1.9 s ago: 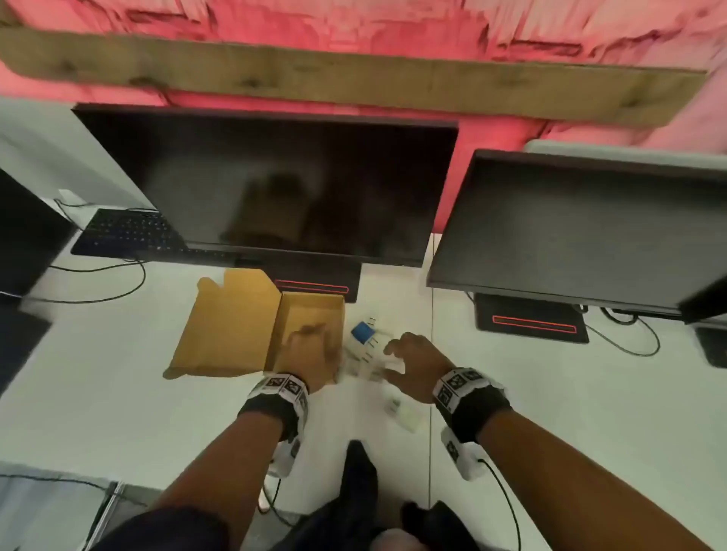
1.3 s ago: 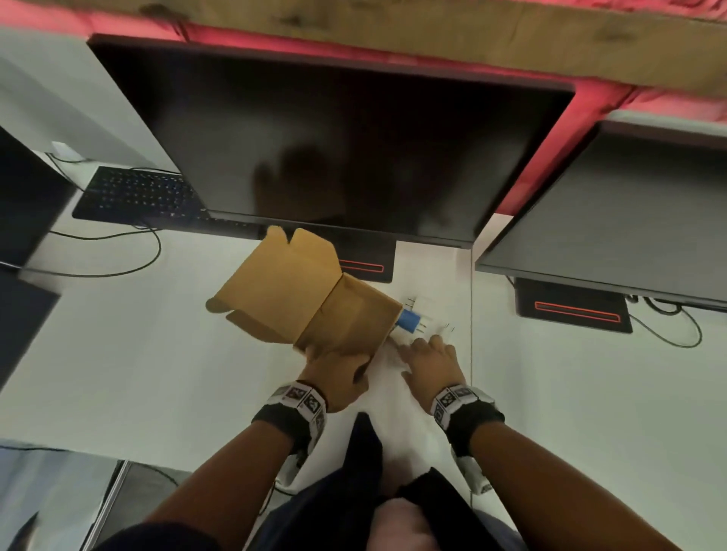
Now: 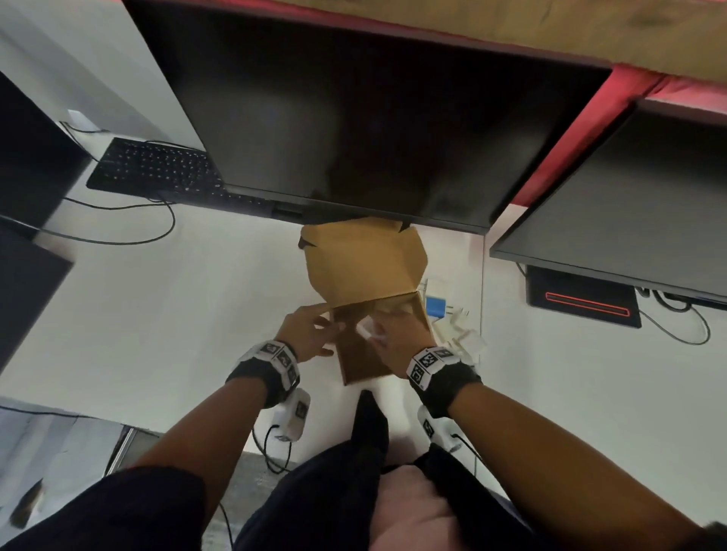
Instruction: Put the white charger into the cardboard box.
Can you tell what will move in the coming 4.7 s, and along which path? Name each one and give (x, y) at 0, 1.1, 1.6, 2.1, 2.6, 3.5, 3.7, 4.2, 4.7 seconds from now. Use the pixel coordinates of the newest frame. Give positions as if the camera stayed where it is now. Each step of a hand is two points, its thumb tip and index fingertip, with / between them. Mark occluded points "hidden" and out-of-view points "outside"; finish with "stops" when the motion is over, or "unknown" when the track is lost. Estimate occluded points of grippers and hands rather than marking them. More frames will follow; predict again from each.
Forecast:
brown cardboard box: (369, 298) (369, 294) (368, 294) (392, 311) (389, 306) (367, 299) stops
white charger: (366, 328) (341, 318) (341, 318) (359, 334) (362, 335) (345, 329) stops
white charger: hidden (492, 331) (495, 336) (385, 335) (382, 324) (366, 316) stops
white charger: (479, 392) (479, 392) (479, 392) hidden hidden (466, 372) (454, 323) (388, 323) (389, 315)
left hand: (343, 325)/(338, 307) (338, 314)/(340, 306) (338, 316)/(339, 299) (359, 328)/(358, 320) (375, 325)/(361, 316) (358, 317)/(343, 312) (356, 316)/(341, 311) (358, 323)/(345, 317) (364, 322)/(345, 315)
right hand: (369, 334)/(374, 327) (479, 336)/(486, 325) (482, 346)/(497, 327) (393, 344)/(391, 342) (391, 362)/(381, 329) (453, 386)/(460, 363) (439, 332)/(443, 301) (393, 331)/(391, 324) (397, 340)/(395, 332)

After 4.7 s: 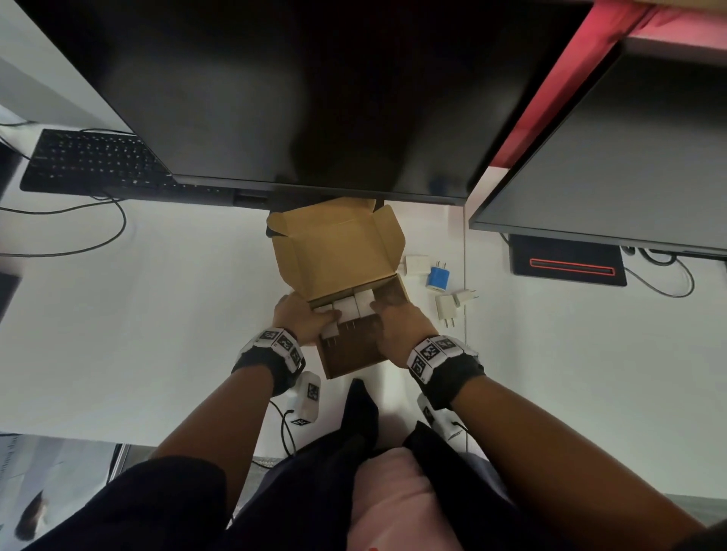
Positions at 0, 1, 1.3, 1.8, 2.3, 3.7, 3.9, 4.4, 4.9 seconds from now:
white charger: (417, 265) (394, 292) (386, 301) (375, 293) stops
white charger: (446, 307) (446, 307) (446, 307) (446, 307) (442, 300) (350, 337) (337, 351) (334, 358) (334, 358)
left hand: (342, 310)/(323, 304) (326, 320)/(320, 311) stops
right hand: (377, 327)/(375, 318) (411, 284)/(409, 277) (384, 316)/(385, 297) (381, 321)/(378, 306) (434, 298)/(438, 285) (343, 344)/(354, 335) (334, 348)/(341, 345) (338, 353)/(348, 352) (341, 344)/(341, 348)

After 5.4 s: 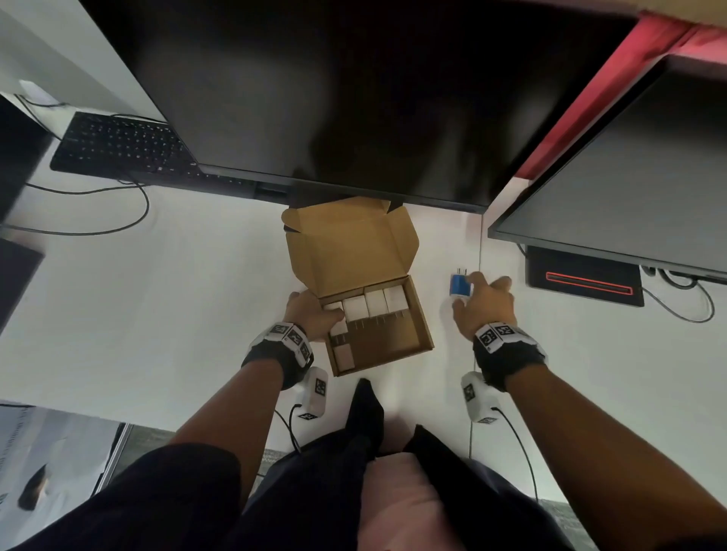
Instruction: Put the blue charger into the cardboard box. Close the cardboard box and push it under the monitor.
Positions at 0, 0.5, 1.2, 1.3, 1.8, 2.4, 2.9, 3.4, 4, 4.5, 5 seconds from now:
blue charger: (459, 285) (459, 285) (459, 285) (459, 285) (459, 285) (454, 285) (439, 297) (380, 332) (381, 333) (385, 342) (385, 342)
small white charger: (459, 298) (439, 293) (359, 335) stops
left hand: (341, 313)/(332, 313) (340, 313)/(330, 316) (337, 315)/(334, 316) (336, 314)/(334, 313) (338, 312)/(334, 312) (341, 314)/(333, 315) (341, 313)/(332, 316) (339, 312)/(334, 314) (342, 313)/(334, 313) (340, 291)/(314, 266) (322, 259)/(300, 255)
right hand: (458, 299)/(467, 285) (434, 303)/(434, 281) (370, 339)/(360, 339) (372, 342)/(363, 340) (367, 343)/(369, 348) (449, 298)/(449, 275) (430, 305)/(442, 280) (379, 333)/(383, 327) (372, 335)/(384, 326) (396, 281)/(402, 274) (369, 337)/(359, 332)

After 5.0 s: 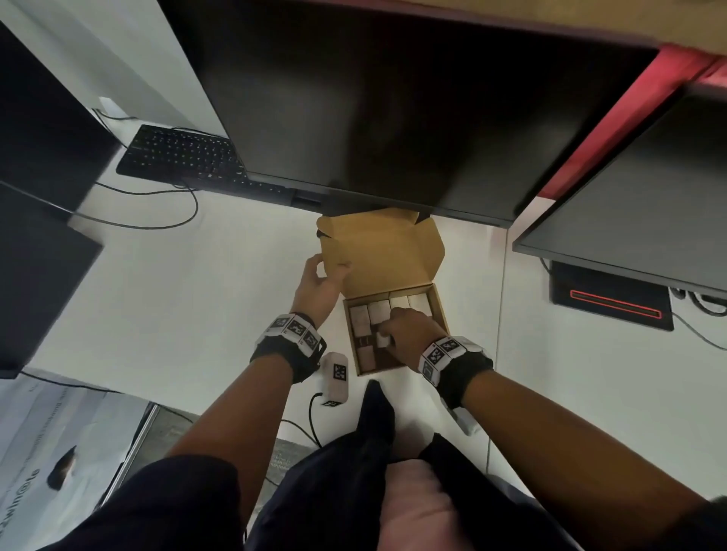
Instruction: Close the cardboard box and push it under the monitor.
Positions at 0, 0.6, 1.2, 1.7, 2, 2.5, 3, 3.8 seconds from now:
brown cardboard box: (385, 291) (387, 291) (395, 323) (411, 349) (410, 374) (433, 350) (452, 342) (453, 324)
small white charger: (383, 340) (385, 356) (385, 356) (385, 356) hidden hidden hidden hidden
left hand: (355, 260)/(333, 257) (327, 239)/(332, 247) (321, 268)/(338, 290) (315, 296)/(353, 320) (368, 371)/(367, 355) (390, 332)/(384, 359) (415, 357)/(415, 347) (422, 349)/(426, 297)
right hand: (392, 340)/(382, 335) (448, 252)/(463, 245) (468, 260)/(436, 286) (499, 279)/(460, 301) (449, 361)/(452, 344) (465, 375)/(477, 374) (479, 378)/(496, 380) (492, 362)/(504, 362)

